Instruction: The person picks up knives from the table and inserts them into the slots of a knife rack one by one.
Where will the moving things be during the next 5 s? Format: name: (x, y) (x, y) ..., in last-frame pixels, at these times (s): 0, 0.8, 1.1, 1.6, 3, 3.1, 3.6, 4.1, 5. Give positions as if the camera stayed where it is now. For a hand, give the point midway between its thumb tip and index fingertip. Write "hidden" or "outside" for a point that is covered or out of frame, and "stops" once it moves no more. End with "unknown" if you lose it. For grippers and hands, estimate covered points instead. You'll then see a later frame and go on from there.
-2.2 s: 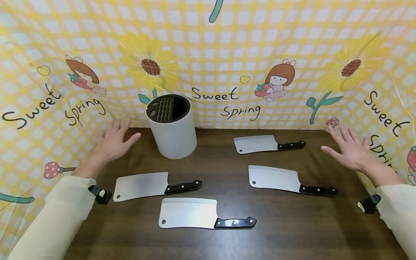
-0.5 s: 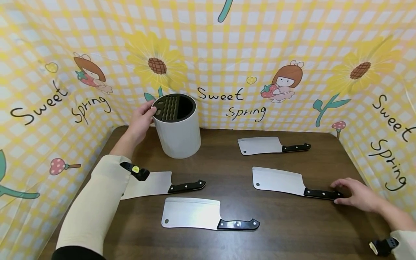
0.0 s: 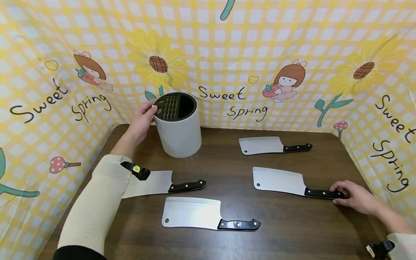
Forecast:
steel cleaver with black handle: (296, 183) (300, 173) (301, 166) (303, 158) (265, 130) (261, 130) (251, 132) (248, 132) (235, 126)
left hand: (151, 102) (151, 102) (151, 102) (150, 101) (223, 94) (230, 97) (246, 112) (246, 114) (230, 106)
right hand: (322, 196) (330, 176) (332, 163) (331, 141) (276, 103) (271, 103) (254, 96) (249, 96) (264, 106)

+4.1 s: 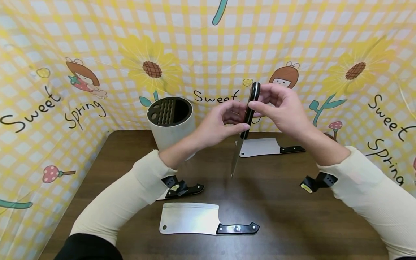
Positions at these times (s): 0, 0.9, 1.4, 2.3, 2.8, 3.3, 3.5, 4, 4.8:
steel cleaver with black handle: (243, 135) (231, 130) (213, 117) (180, 88) (162, 78) (150, 68) stops
left hand: (241, 118) (225, 110) (205, 96) (163, 62) (143, 49) (130, 39) (130, 39) (133, 40) (133, 40)
right hand: (243, 99) (259, 109) (273, 123) (285, 145) (286, 151) (288, 154) stops

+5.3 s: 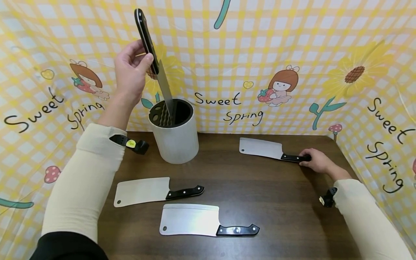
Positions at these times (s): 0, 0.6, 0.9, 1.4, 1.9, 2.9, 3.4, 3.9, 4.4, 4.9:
steel cleaver with black handle: (158, 73) (167, 88) (168, 93) (169, 96) stops
steel cleaver with black handle: (274, 150) (284, 146) (289, 144) (299, 139) (304, 137) (307, 134) (301, 131) (286, 130) (270, 130) (259, 133)
left hand: (146, 49) (159, 70) (161, 77) (162, 85) (164, 93) (162, 93) (165, 82) (197, 87) (229, 102) (249, 115)
right hand: (291, 161) (302, 150) (308, 145) (317, 131) (322, 123) (323, 114) (315, 110) (296, 107) (276, 104) (260, 105)

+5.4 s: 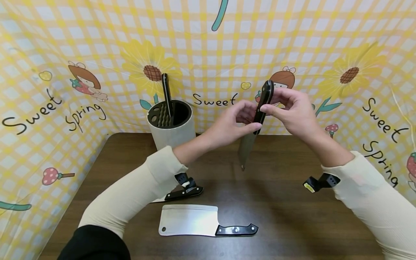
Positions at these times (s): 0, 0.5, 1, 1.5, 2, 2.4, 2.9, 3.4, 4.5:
steel cleaver with black handle: (252, 133) (251, 134) (246, 132) (236, 124) (221, 118) (202, 114) (177, 101) (153, 89) (143, 71)
left hand: (252, 118) (250, 117) (247, 114) (234, 105) (215, 97) (196, 92) (166, 79) (140, 67) (128, 48)
right hand: (252, 102) (250, 102) (255, 107) (250, 147) (239, 188) (233, 213) (231, 227) (232, 227) (236, 222)

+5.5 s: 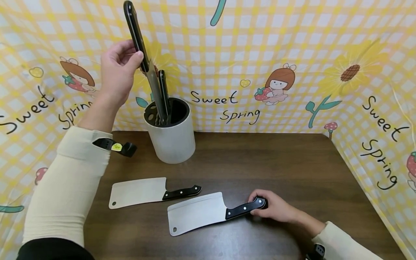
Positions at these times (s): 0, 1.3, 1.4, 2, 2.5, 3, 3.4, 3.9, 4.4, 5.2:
steel cleaver with black handle: (149, 72) (157, 96) (158, 98) (160, 104) (161, 103) (164, 98) stops
steel cleaver with black handle: (216, 209) (251, 183) (255, 178) (267, 162) (273, 147) (275, 136) (268, 128) (254, 123) (240, 126) (229, 128)
left hand: (137, 50) (150, 86) (151, 88) (154, 100) (153, 100) (144, 90) (161, 89) (201, 94) (225, 102) (227, 106)
right hand: (242, 208) (271, 164) (275, 160) (286, 144) (289, 126) (285, 110) (274, 101) (257, 97) (240, 99) (229, 96)

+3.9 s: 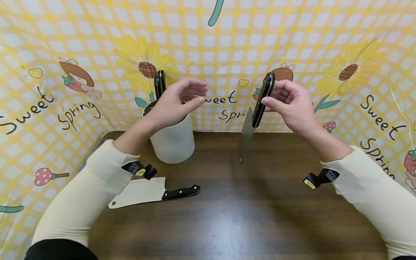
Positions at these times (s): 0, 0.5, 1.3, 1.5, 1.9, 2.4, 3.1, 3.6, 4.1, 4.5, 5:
steel cleaver with black handle: (252, 123) (238, 125) (227, 128) (226, 128) (220, 127) (205, 127) (173, 117) (150, 98) (131, 82) (126, 71) (129, 65)
left hand: (199, 94) (223, 102) (225, 106) (224, 105) (218, 104) (201, 102) (161, 90) (134, 70) (111, 52) (106, 41) (112, 36)
right hand: (255, 96) (238, 98) (227, 96) (227, 95) (229, 101) (213, 134) (194, 166) (185, 182) (181, 190) stops

